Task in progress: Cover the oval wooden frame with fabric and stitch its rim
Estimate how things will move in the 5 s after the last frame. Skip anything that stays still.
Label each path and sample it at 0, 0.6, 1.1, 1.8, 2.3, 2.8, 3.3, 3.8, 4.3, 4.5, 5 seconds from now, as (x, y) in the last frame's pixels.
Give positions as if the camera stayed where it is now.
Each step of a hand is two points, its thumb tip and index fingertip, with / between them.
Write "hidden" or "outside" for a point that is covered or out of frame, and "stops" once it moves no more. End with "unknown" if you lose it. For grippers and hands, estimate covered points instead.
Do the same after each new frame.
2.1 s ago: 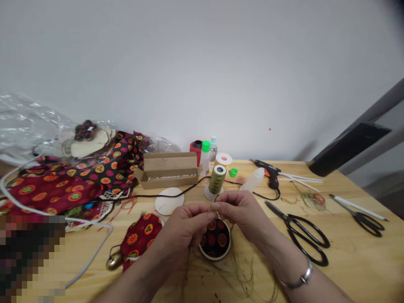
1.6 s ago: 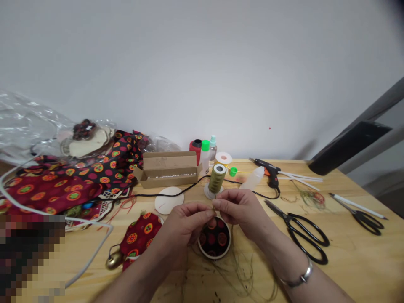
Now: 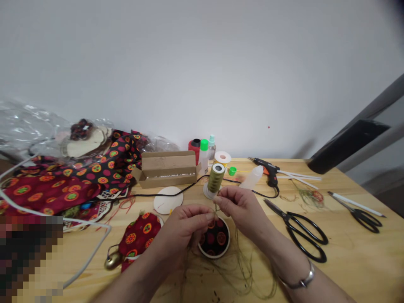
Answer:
olive green thread strand: (216, 210) (215, 209) (215, 208) (214, 208) (213, 207) (211, 207) (210, 204) (209, 205) (210, 205) stops
left hand: (215, 214)/(217, 217) (215, 214)/(217, 216) (215, 210)/(219, 209) (216, 209)/(218, 213) (214, 211)/(217, 212) (214, 207)/(217, 210) (211, 206)/(211, 206) (209, 205)/(209, 209) (209, 206)/(209, 210) (212, 205)/(212, 210) (214, 209)/(216, 210)
right hand: (215, 198)/(221, 209) (214, 197)/(220, 208) (214, 198)/(220, 209) (213, 199)/(218, 208) (212, 200)/(216, 207) (211, 202)/(215, 209) (209, 200)/(215, 208) (209, 202)/(210, 207) (211, 200)/(212, 207) stops

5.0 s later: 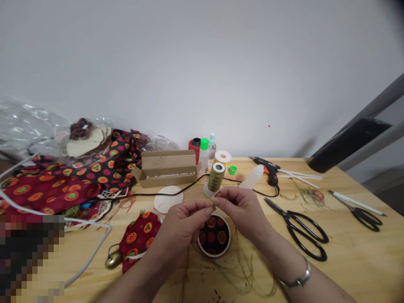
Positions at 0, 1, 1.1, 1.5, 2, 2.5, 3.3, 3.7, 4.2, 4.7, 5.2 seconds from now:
right hand: (212, 200)/(214, 205) (212, 198)/(217, 204) (213, 198)/(219, 204) (214, 197)/(218, 202) (215, 198)/(218, 203) (215, 196)/(217, 201) (214, 196)/(216, 201) (215, 197)/(217, 200) (214, 199)/(216, 201) (215, 194)/(217, 200) (217, 192)/(218, 201)

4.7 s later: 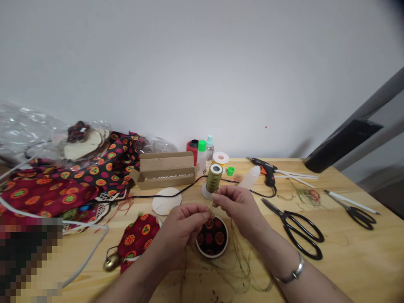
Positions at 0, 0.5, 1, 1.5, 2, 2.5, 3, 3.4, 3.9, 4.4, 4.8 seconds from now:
left hand: (211, 213)/(212, 218) (210, 212)/(211, 216) (213, 213)/(214, 216) (207, 210)/(212, 211) (215, 215)/(209, 194) (210, 210)/(212, 203) (209, 208)/(212, 211) (208, 207)/(210, 212) (208, 204)/(206, 213) (208, 206)/(209, 212) (208, 207)/(211, 210)
right hand: (212, 196)/(215, 202) (214, 194)/(215, 202) (215, 193)/(217, 201) (214, 197)/(217, 201) (212, 200)/(214, 205) (211, 202)/(212, 207) (211, 201)/(212, 206) (212, 197)/(210, 204) (209, 198)/(207, 197) (208, 202)/(207, 201) (208, 206)/(204, 198)

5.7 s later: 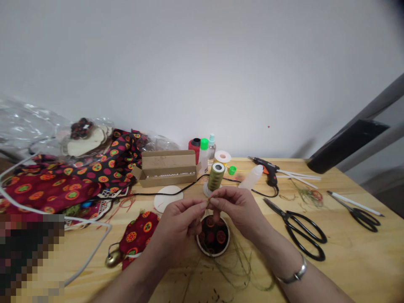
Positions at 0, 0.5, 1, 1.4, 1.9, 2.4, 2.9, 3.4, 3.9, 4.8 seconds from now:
olive green thread strand: (209, 205) (213, 205) (214, 204) (202, 207) (206, 208) (212, 208) (214, 208) (212, 207) (207, 205) (200, 210)
left hand: (208, 203)/(210, 211) (210, 207)/(213, 210) (211, 206)/(212, 209) (205, 201)/(204, 206) (207, 206)/(207, 212) (215, 210)/(220, 206) (214, 210)/(220, 202) (212, 205)/(217, 208) (206, 199)/(207, 205) (197, 192)/(199, 202)
right hand: (210, 200)/(210, 203) (216, 202)/(217, 209) (216, 205)/(220, 211) (202, 250)/(202, 253) (210, 203)/(208, 197) (210, 199)/(211, 204) (212, 201)/(217, 204) (214, 195)/(211, 198) (207, 210)/(210, 213) (209, 292)/outside

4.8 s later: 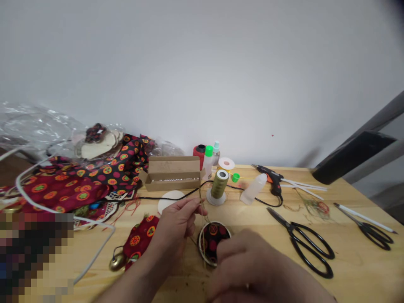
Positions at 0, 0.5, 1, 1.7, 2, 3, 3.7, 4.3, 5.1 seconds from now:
olive green thread strand: (205, 215) (206, 215) (212, 211) (215, 212) (216, 212) (214, 212) (217, 211) (216, 209) (223, 206)
left hand: (202, 197)/(204, 208) (206, 201)/(206, 212) (216, 207)/(214, 222) (218, 215)/(222, 216) (219, 216)/(223, 212) (218, 211)/(221, 213) (223, 220)/(223, 210) (210, 208)/(212, 217) (191, 191)/(197, 190)

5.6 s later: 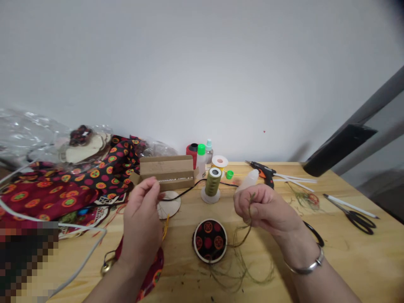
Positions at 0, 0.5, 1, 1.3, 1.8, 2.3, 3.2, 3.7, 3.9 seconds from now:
olive green thread strand: (249, 221) (219, 214) (218, 218) (216, 217) (214, 216) (212, 217) (213, 216) stops
left hand: (158, 184)/(158, 179) (203, 210)/(212, 204) (216, 221)/(214, 220) (215, 220)/(218, 222) (210, 217)/(210, 222) (210, 220)/(209, 220) (214, 220)/(215, 232) (202, 217)/(212, 215) (200, 213)/(209, 213)
right hand: (248, 212)/(249, 217) (218, 210)/(222, 216) (214, 207)/(221, 212) (213, 208)/(218, 213) (212, 208)/(219, 214) (210, 210)/(218, 216) (213, 212)/(215, 218) (212, 210)/(212, 216) (214, 206)/(215, 212)

